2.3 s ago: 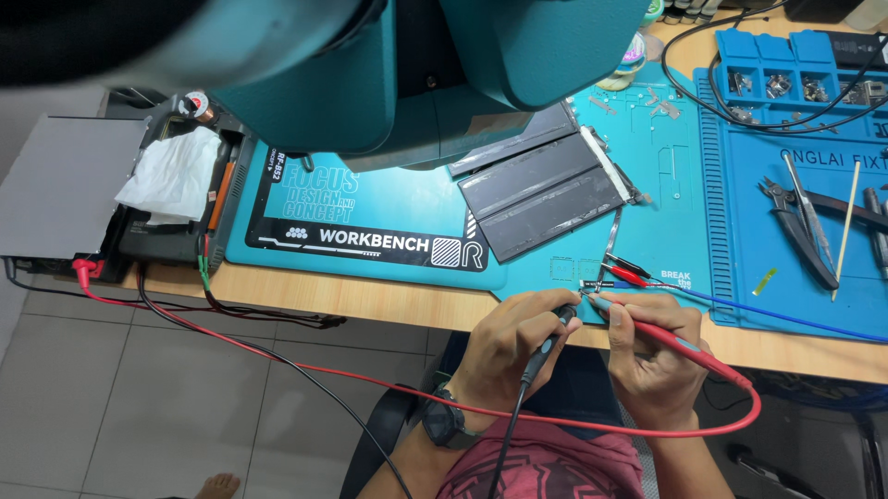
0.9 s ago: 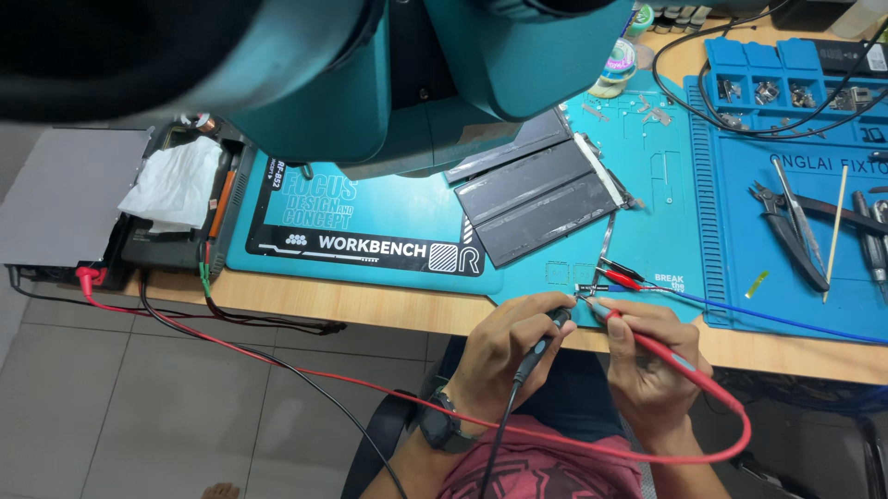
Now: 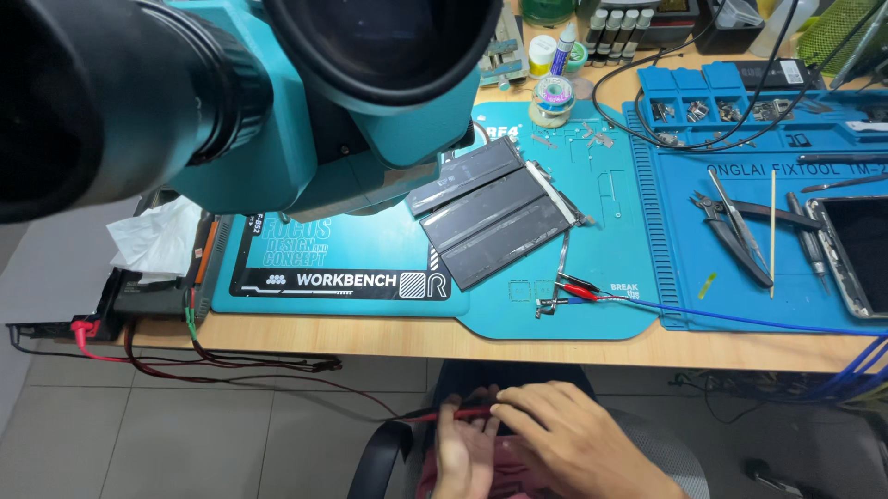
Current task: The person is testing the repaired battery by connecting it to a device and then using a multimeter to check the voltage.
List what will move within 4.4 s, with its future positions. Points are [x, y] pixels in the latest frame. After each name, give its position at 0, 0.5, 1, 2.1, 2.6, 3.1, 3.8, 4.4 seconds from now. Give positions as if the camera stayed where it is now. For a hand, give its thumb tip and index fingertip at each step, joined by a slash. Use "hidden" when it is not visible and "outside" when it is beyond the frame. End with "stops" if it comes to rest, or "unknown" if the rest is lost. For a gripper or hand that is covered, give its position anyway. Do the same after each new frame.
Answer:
red multimeter probe: [465, 413] [469, 402] [474, 391] stops
large black two-cell tablet battery: [497, 227] [497, 227] [501, 223] [518, 219] [517, 217] [515, 221] [494, 225] [494, 229]
left hand: [457, 406]/[463, 405] [481, 423]/[487, 391] [499, 300]/[486, 254] [493, 291]/[497, 257] [494, 246]/[427, 180] [481, 255]/[453, 224] [466, 253]/[438, 226] [464, 259]/[434, 234]
right hand: [516, 438]/[499, 415] [626, 248]/[620, 229] [536, 181]/[545, 180] [559, 186]/[561, 169] [572, 176]/[559, 156] [572, 172]/[559, 148] [563, 193]/[548, 181] [561, 184]/[549, 170]

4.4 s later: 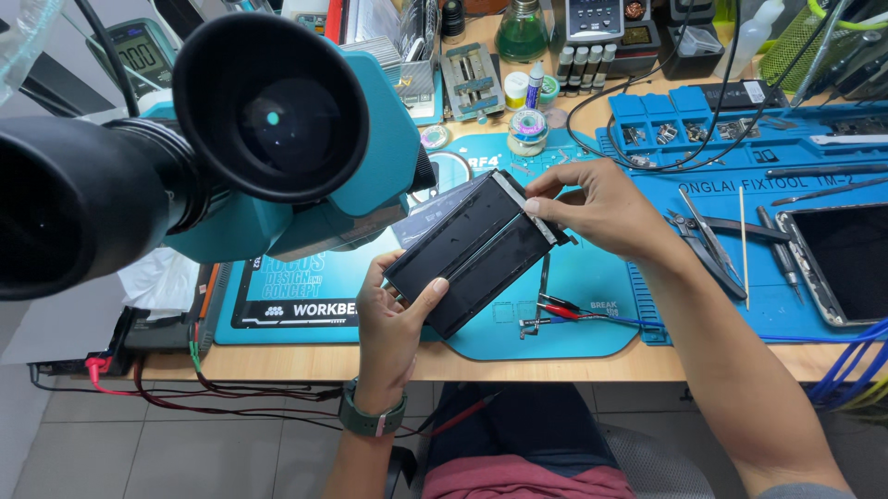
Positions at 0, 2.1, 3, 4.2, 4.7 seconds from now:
large black two-cell tablet battery: [473, 255] [470, 290] [452, 318] [483, 337] [464, 329]
left hand: [446, 285]/[418, 261] [442, 333]/[403, 307] [422, 351]/[387, 314] [448, 404]/[445, 400] [420, 341]/[433, 334]
right hand: [534, 210]/[523, 197] [593, 353]/[591, 340] [592, 306]/[593, 276] [547, 337]/[548, 287] [533, 370]/[541, 319]

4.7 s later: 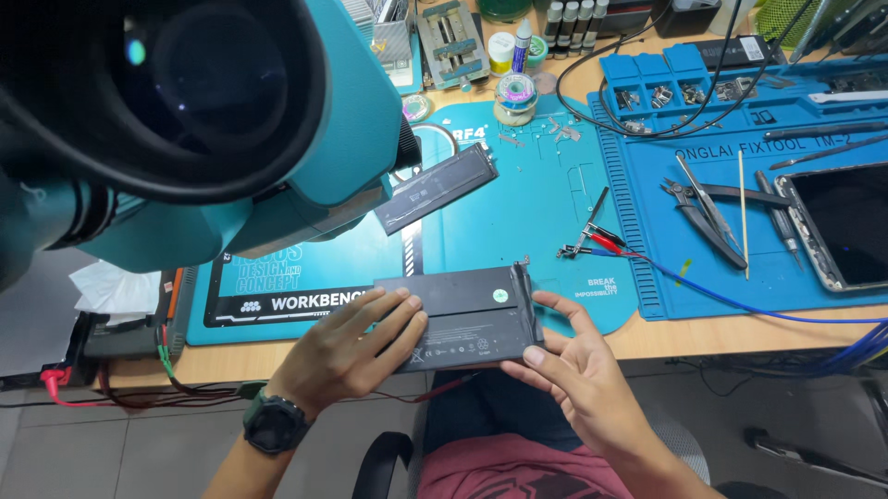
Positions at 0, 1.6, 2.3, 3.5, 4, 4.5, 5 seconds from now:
red multimeter probe: [450, 385] hidden hidden [575, 447] [626, 488] [441, 335] [474, 299]
black multimeter probe: hidden hidden hidden [592, 436] [640, 444] [687, 387] [598, 293]
large black two-cell tablet battery: [457, 319] [435, 299] stops
left hand: [410, 335]/[424, 327] [170, 403]/[154, 410] [324, 449]/[337, 448] unknown
right hand: [531, 357]/[536, 302] [567, 306]/[570, 292] [557, 336]/[553, 315] [559, 445]/[562, 427] [607, 422]/[617, 412] [694, 421]/[655, 389] [562, 279]/[574, 269]

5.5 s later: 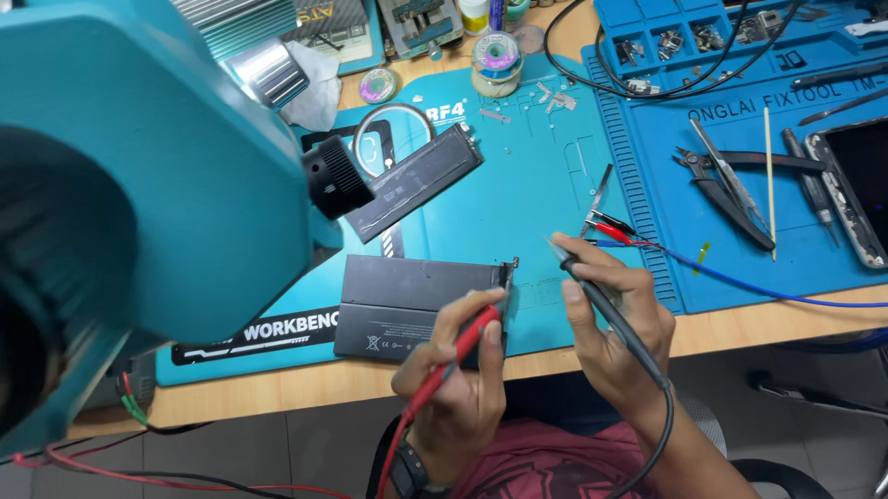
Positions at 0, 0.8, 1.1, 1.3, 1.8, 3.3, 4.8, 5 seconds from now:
red multimeter probe: [455, 355] outside [418, 408] [450, 314] [465, 308] [468, 302] [476, 282] [476, 283]
black multimeter probe: [610, 313] [570, 474] [623, 332] [608, 262] [605, 260] [597, 259] [589, 260] [589, 262]
left hand: [499, 338]/[473, 337] [466, 479]/[469, 472] [461, 390]/[451, 390] [484, 311]/[451, 318] [502, 297]/[476, 304] [501, 298]/[474, 303] [505, 290]/[479, 286] [506, 291]/[478, 286]
right hand: [570, 297]/[584, 285] [525, 440]/[511, 416] [572, 315]/[577, 303] [557, 263]/[567, 262] [558, 262]/[565, 259] [552, 262]/[562, 260] stops

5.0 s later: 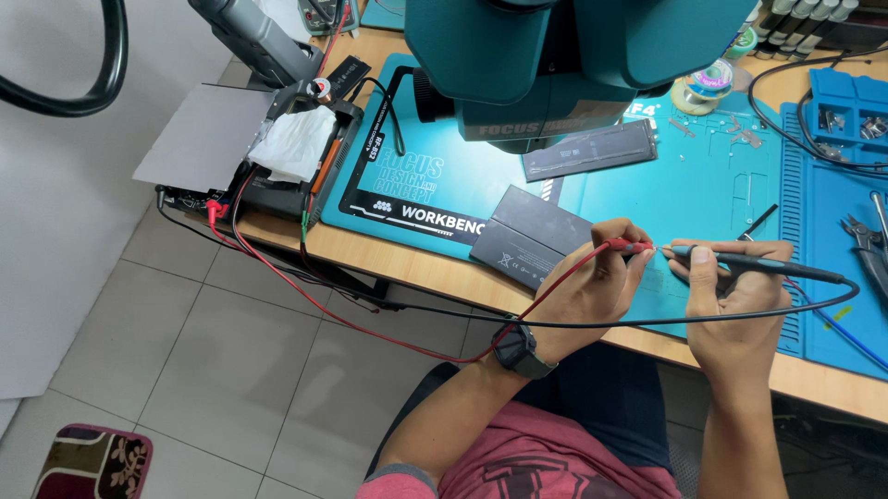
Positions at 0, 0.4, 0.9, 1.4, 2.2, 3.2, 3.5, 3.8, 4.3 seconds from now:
black multimeter probe: [749, 263] [758, 263] [758, 265] [755, 266] [756, 265] [766, 266] [762, 265] [747, 263] [723, 259]
left hand: [652, 264]/[629, 249] [664, 264]/[643, 258] [647, 258]/[629, 246] [657, 263]/[636, 252] [657, 266]/[634, 250] [658, 257]/[642, 249] [670, 261]/[649, 250] [651, 265]/[631, 251] [646, 259]/[645, 244]

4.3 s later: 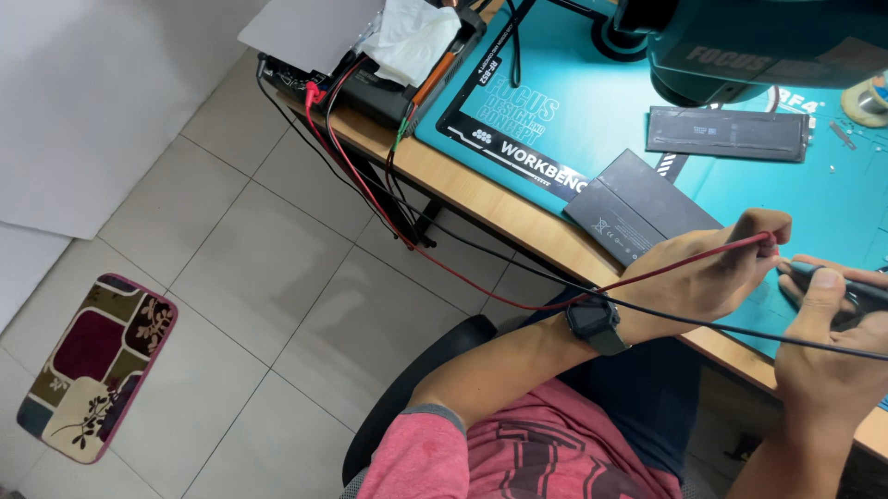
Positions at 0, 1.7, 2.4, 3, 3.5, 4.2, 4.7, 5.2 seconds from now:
red multimeter probe: [758, 240] [683, 402] [733, 259] [747, 259] [744, 261] [765, 259] [757, 262] [747, 264]
black multimeter probe: [849, 290] outside outside outside outside outside outside outside
left hand: [770, 264]/[774, 248] [729, 396]/[705, 398] [753, 288]/[765, 275] [765, 278]/[766, 262] [763, 279]/[770, 265] [783, 273]/[784, 260] [786, 277]/[786, 259] [761, 284]/[766, 257]
right hand: [838, 280]/[834, 282] [874, 439]/outside [852, 280]/[840, 283] [848, 276]/[842, 280] [849, 275]/[843, 279] [845, 275]/[842, 279] [836, 276]/[837, 284] [828, 275]/[825, 283]

